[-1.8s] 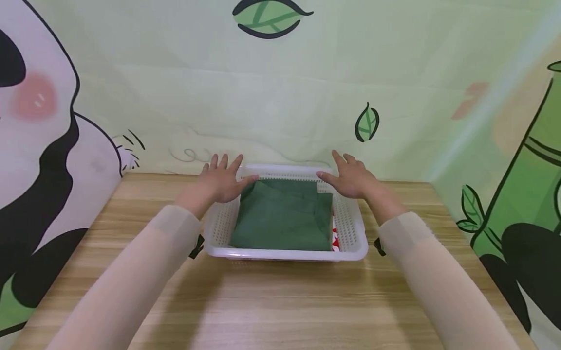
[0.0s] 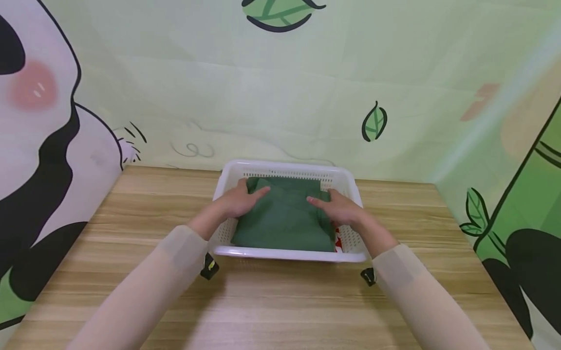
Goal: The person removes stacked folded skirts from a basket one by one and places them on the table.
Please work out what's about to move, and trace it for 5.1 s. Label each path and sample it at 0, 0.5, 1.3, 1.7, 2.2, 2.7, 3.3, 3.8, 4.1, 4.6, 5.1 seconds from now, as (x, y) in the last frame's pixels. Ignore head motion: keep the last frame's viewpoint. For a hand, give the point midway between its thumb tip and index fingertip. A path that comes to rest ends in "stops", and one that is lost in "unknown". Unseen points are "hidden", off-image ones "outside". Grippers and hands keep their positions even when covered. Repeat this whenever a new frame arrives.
dark green folded skirt: (285, 214) (285, 213) (284, 214) (286, 212) (290, 211) (290, 212) (291, 209) (283, 199) (271, 195) (246, 194) (230, 197)
left hand: (254, 183) (258, 191) (257, 191) (260, 188) (263, 184) (262, 186) (266, 188) (257, 175) (246, 170) (224, 169) (211, 169)
right hand: (314, 192) (310, 199) (308, 203) (306, 202) (307, 195) (306, 200) (309, 193) (304, 181) (294, 179) (274, 179) (260, 182)

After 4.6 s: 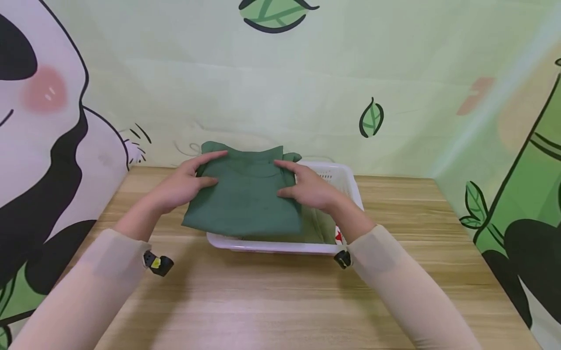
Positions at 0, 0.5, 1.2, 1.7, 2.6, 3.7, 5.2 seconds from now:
dark green folded skirt: (246, 191) (231, 194) (191, 197) (178, 201) (163, 212) (169, 224) (166, 223)
left hand: (225, 166) (213, 167) (176, 169) (164, 173) (151, 184) (157, 196) (241, 179)
right hand: (273, 176) (260, 179) (227, 183) (215, 191) (200, 206) (202, 212) (258, 186)

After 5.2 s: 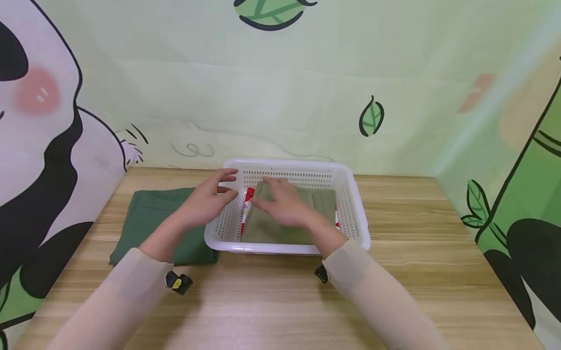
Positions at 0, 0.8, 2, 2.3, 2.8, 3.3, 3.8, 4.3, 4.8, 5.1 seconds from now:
olive folded skirt: (289, 222) (289, 222) (279, 211) stops
left hand: (239, 180) (258, 188) (262, 207) (263, 208) (266, 201) (265, 202) (260, 199) (260, 199) (260, 195) (259, 191)
right hand: (257, 187) (301, 189) (310, 200) (307, 203) (309, 203) (307, 202) (299, 194) (295, 197) (303, 198) (304, 197)

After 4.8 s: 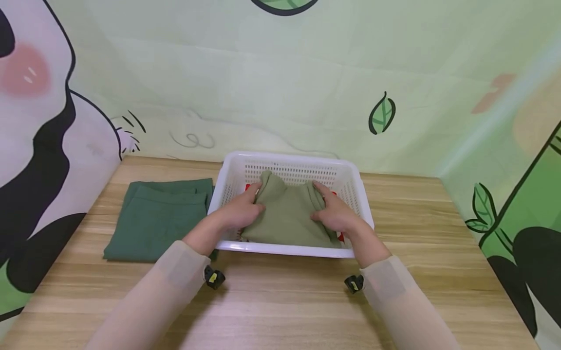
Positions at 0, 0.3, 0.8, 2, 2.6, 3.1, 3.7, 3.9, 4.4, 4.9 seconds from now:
olive folded skirt: (288, 213) (289, 211) (291, 207) (297, 214) (300, 231) (301, 246) (303, 272) (301, 282) (302, 292) (302, 299)
left hand: (262, 192) (262, 187) (263, 182) (264, 190) (264, 203) (265, 212) (269, 249) (267, 260) (264, 281) (262, 295)
right hand: (307, 196) (308, 195) (312, 191) (317, 190) (321, 203) (319, 220) (321, 246) (322, 256) (326, 279) (327, 293)

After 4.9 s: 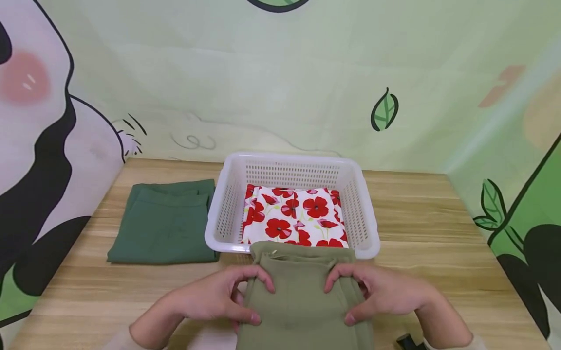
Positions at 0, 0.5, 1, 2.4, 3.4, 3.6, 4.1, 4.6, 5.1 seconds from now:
left hand: (263, 297) (265, 302) (265, 294) (266, 279) (263, 277) (262, 277) (260, 279) (260, 258) (249, 198)
right hand: (329, 295) (326, 299) (321, 293) (320, 284) (319, 284) (321, 286) (329, 281) (332, 261) (333, 205)

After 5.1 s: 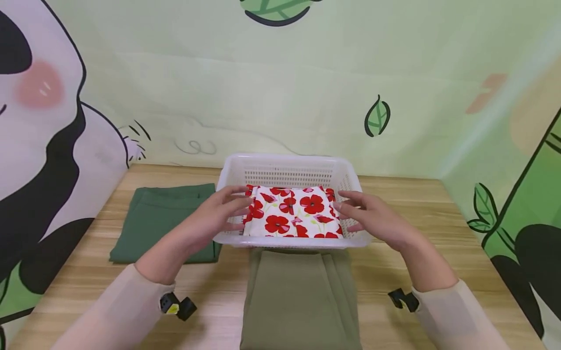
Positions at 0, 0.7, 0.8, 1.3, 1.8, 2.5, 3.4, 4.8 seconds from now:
white skirt with red flowers: (292, 213) (292, 213) (292, 213) (290, 213) (289, 214) (288, 214) (289, 211) (322, 189)
left hand: (250, 194) (252, 186) (253, 187) (258, 191) (262, 196) (261, 189) (262, 193) (281, 179)
right hand: (328, 199) (320, 190) (317, 191) (315, 195) (308, 200) (309, 195) (310, 197) (348, 177)

